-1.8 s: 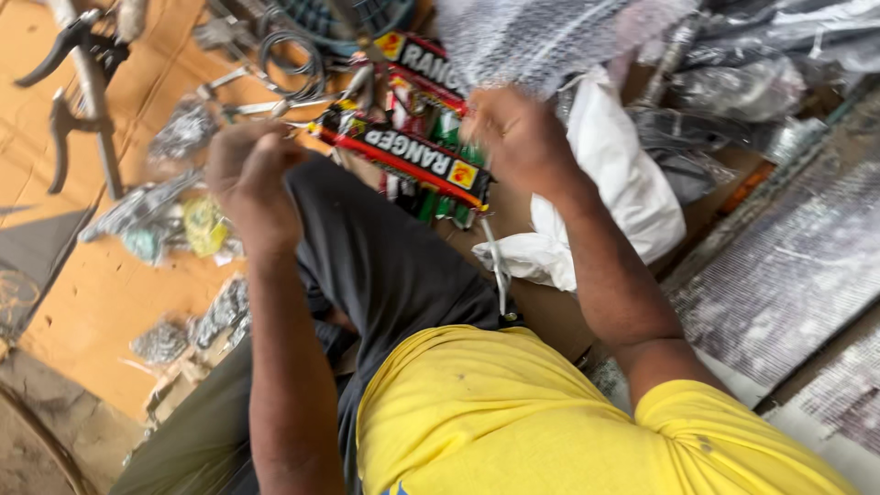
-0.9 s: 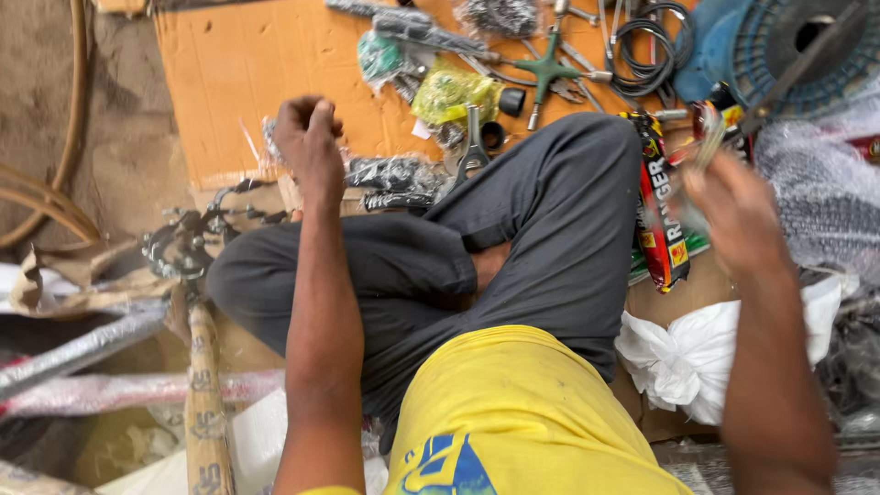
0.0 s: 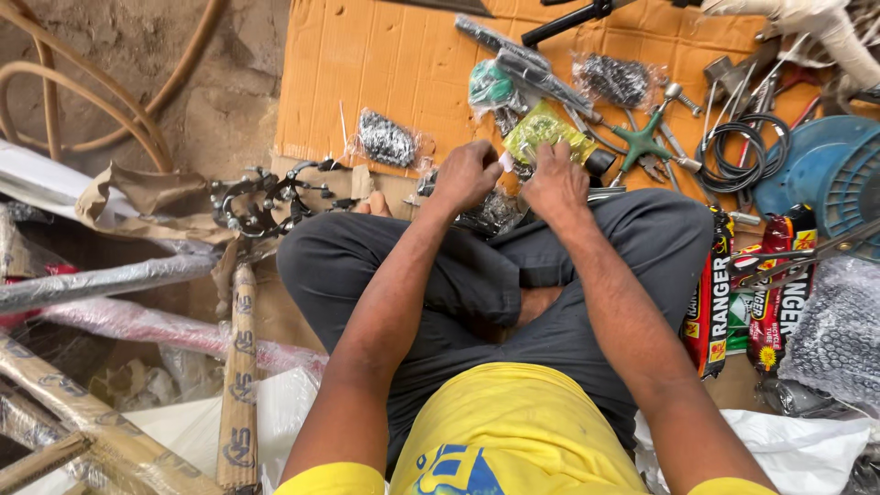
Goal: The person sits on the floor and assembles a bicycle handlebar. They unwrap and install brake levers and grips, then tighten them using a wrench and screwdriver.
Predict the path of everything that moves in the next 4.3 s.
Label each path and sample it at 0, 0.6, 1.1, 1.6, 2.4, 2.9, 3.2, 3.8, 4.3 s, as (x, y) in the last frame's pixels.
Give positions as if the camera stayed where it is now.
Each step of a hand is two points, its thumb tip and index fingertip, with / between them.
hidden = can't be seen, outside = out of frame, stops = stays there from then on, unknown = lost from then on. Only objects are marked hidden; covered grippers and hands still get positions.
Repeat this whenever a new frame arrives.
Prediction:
silver three-armed metal bracket: (547, 177) (539, 153) (595, 168) (645, 169) (591, 156) (821, 328) outside outside hidden
left hand: (498, 164)/(490, 162) (524, 180)/(515, 161) (575, 204)/(578, 183) (565, 163)/(580, 165) (585, 174)/(582, 161) (761, 296)/(762, 293) (784, 352)/(776, 344) (752, 292)/(748, 287) (428, 149)/(428, 152)
right hand: (543, 175)/(546, 154) (539, 161)/(547, 127) (603, 135)/(614, 110) (698, 120)/(678, 107) (599, 167)/(589, 157) (877, 345)/(862, 334) outside outside (587, 210)/(584, 194)

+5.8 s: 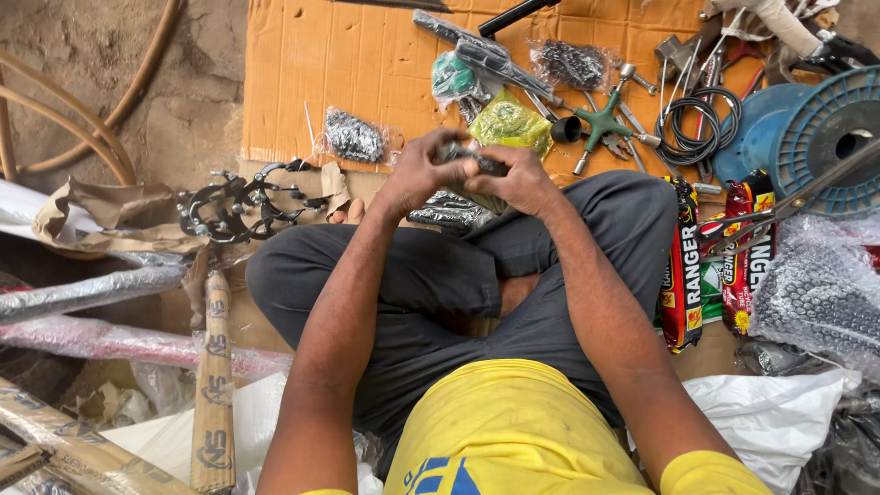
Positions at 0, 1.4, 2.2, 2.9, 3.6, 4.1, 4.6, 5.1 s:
large steel scissors: (784, 209) (784, 209) (784, 209) (789, 198) (682, 220) (510, 181) (504, 166) (567, 138)
black rubber grip: (470, 157) (479, 162) (480, 167) (469, 134) (464, 118) (484, 131) (505, 144) (528, 158)
black rubber grip: (465, 166) (473, 170) (474, 175) (460, 146) (453, 142) (471, 153) (490, 164) (509, 176)
left hand: (468, 163)/(464, 147) (451, 165)/(456, 163) (469, 180)/(465, 165) (460, 145)/(445, 148) (449, 111)/(442, 116) (483, 141)/(474, 140) (477, 193)/(476, 194) (428, 190)/(433, 181)
right hand: (470, 184)/(473, 158) (462, 176)/(474, 151) (482, 192)/(480, 163) (738, 219)/(772, 212) (643, 255)/(627, 232) (556, 227)/(474, 202) (562, 182)/(496, 175) (596, 154)/(543, 142)

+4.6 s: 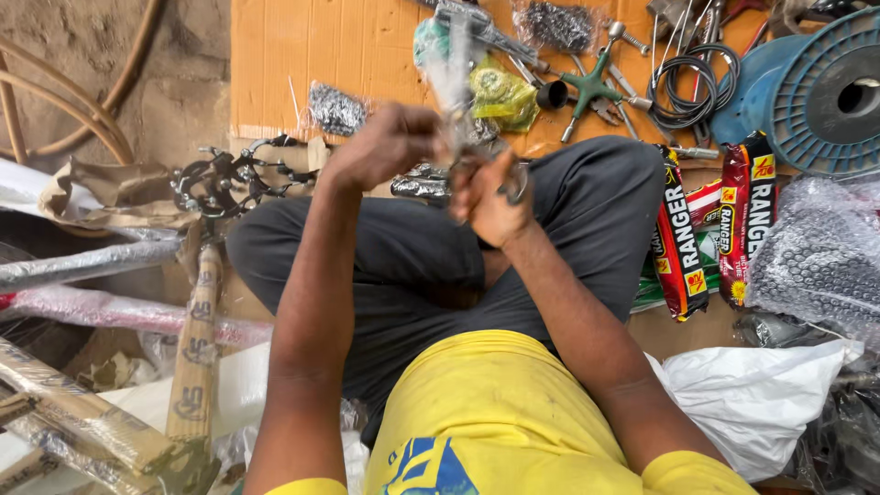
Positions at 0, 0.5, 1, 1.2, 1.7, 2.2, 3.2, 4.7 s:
large steel scissors: (465, 124) (533, 97) (545, 98) (541, 115) (528, 130) (516, 132) (429, 194) (595, 54)
black rubber grip: (462, 103) (482, 115) stops
black rubber grip: (454, 124) (472, 135) stops
black rubber grip: (424, 173) (424, 173) (424, 173) (424, 173) (399, 170) (428, 120) (366, 49) (451, 161)
black rubber grip: (419, 188) (419, 188) (419, 188) (419, 188) (396, 185) (427, 135) (374, 68) (444, 175)
clear plastic wrapper: (421, 182) (421, 182) (421, 182) (421, 182) (398, 177) (428, 127) (367, 52) (443, 152)
left hand: (446, 156)/(447, 158) (412, 164)/(417, 156) (463, 159)/(465, 157) (430, 117)/(428, 114) (454, 148)/(449, 146) (410, 104)/(415, 116) (372, 40)/(363, 50) (442, 145)/(436, 145)
right hand: (529, 141)/(468, 140) (567, 114)/(518, 108) (567, 126)/(523, 103) (571, 164)/(518, 129) (549, 155)/(511, 140) (506, 157)/(500, 127) (475, 212)/(423, 204) (515, 100)/(516, 92)

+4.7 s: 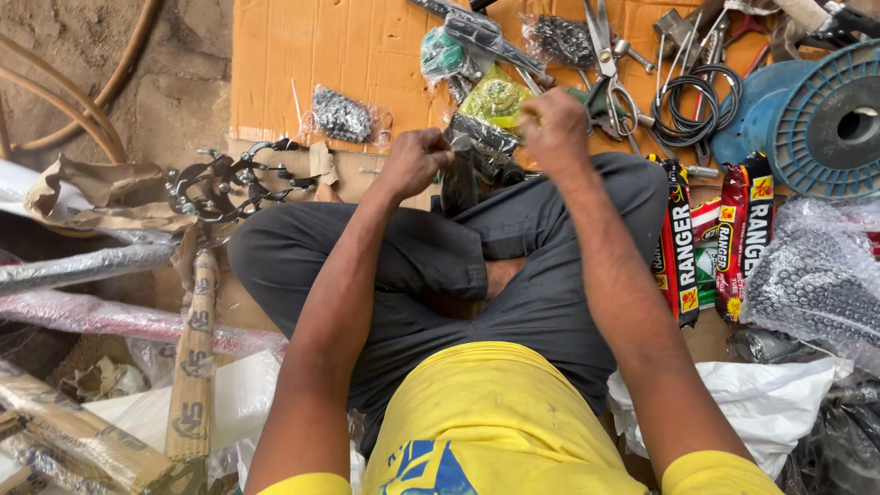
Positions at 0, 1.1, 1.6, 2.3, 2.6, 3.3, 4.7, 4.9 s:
handlebar with brake levers: (508, 21) (508, 21) (508, 21) (508, 21) (508, 21) outside (319, 189) (315, 188)
black rubber grip: (484, 132) (484, 132) (484, 132) (484, 132) (484, 132) (484, 132) (484, 132) (513, 127)
black rubber grip: (461, 172) (422, 179) (399, 201) (444, 190) stops
black rubber grip: (452, 186) (425, 198) (405, 217) (388, 208) stops
clear plastic wrapper: (458, 168) (388, 195) (334, 245) hidden hidden hidden hidden hidden
left hand: (451, 155)/(445, 155) (400, 146)/(402, 123) (397, 176)/(394, 175) (265, 432)/(261, 434) (270, 415)/(267, 423) (355, 233)/(346, 224) (443, 215)/(432, 189) (412, 188)/(406, 167)
right hand: (526, 114)/(527, 106) (418, 173)/(414, 162) (401, 187)/(398, 179) (444, 151)/(443, 135) (562, 9)/(561, 10) outside (473, 189)/(466, 172) (534, 123)/(539, 102)

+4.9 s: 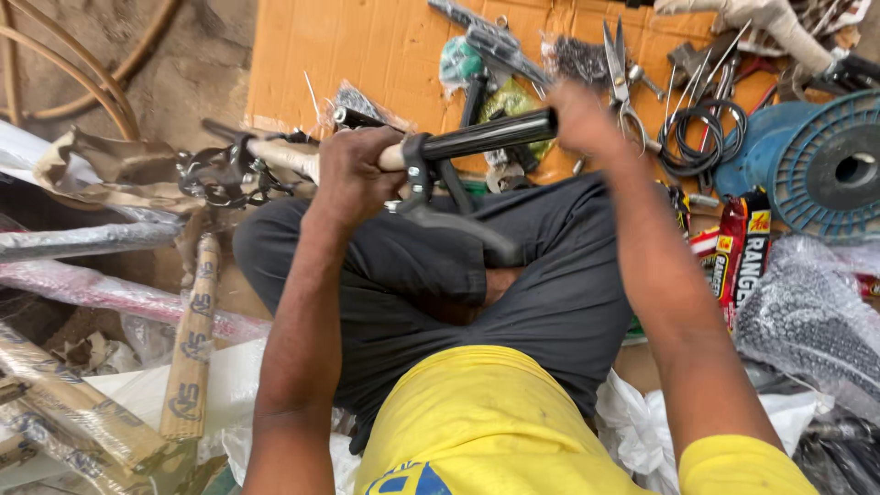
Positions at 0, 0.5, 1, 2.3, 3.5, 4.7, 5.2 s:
handlebar with brake levers: (330, 162) (347, 152) (266, 89) (263, 75) (406, 201) (415, 196) (426, 213)
black rubber grip: (523, 123) (592, 117) (608, 121) (483, 177) (609, 72) (577, 104) (574, 105)
large steel wrench: hidden hidden hidden hidden (525, 176) (708, 124) (637, 136)
left hand: (413, 175)/(409, 154) (409, 145)/(413, 100) (434, 99)/(421, 136) (425, 133)/(419, 165) (497, 63)/(482, 97) (488, 79)/(474, 100) (485, 75)/(471, 104)
right hand: (535, 122)/(540, 102) (601, 134)/(586, 104) (616, 155)/(594, 91) (481, 196)/(472, 152) (506, 152)/(515, 143) (709, 131)/(703, 128) (681, 154)/(668, 148)

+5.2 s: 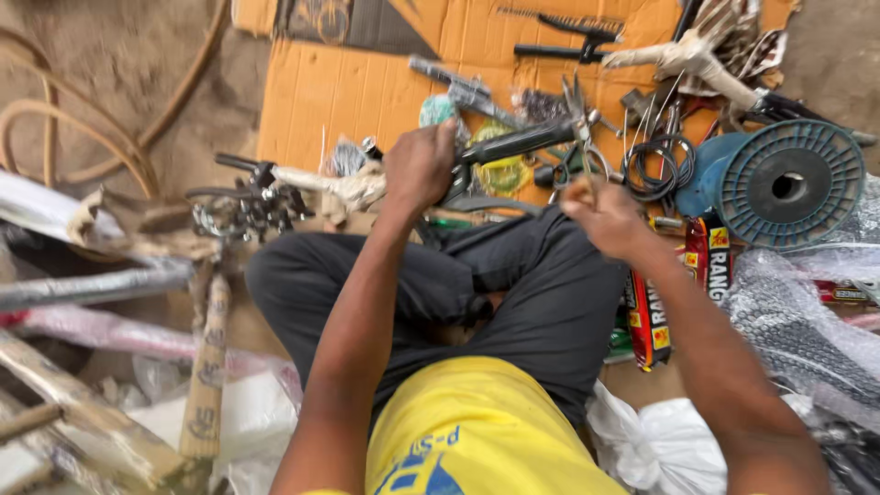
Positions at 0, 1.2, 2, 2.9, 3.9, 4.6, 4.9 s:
handlebar with brake levers: (355, 187) (352, 189) (355, 194) (367, 192) (373, 208) (366, 176) (342, 170)
black rubber grip: (525, 139) (517, 148) (519, 144) (530, 144) (523, 143) (522, 113) (444, 68)
large steel wrench: (587, 162) (581, 167) (581, 156) (550, 170) stops
left hand: (444, 119)/(439, 145) (446, 124)/(441, 149) (445, 124)/(441, 143) (462, 125)/(455, 147) (486, 198)/(468, 147) (456, 206)/(433, 140) (371, 193)/(355, 174)
right hand: (624, 173)/(615, 170) (580, 190)/(584, 182) (601, 169)/(600, 167) (543, 161)/(544, 119) (531, 152)/(533, 134) (537, 112)/(542, 103) (588, 45)/(591, 56)

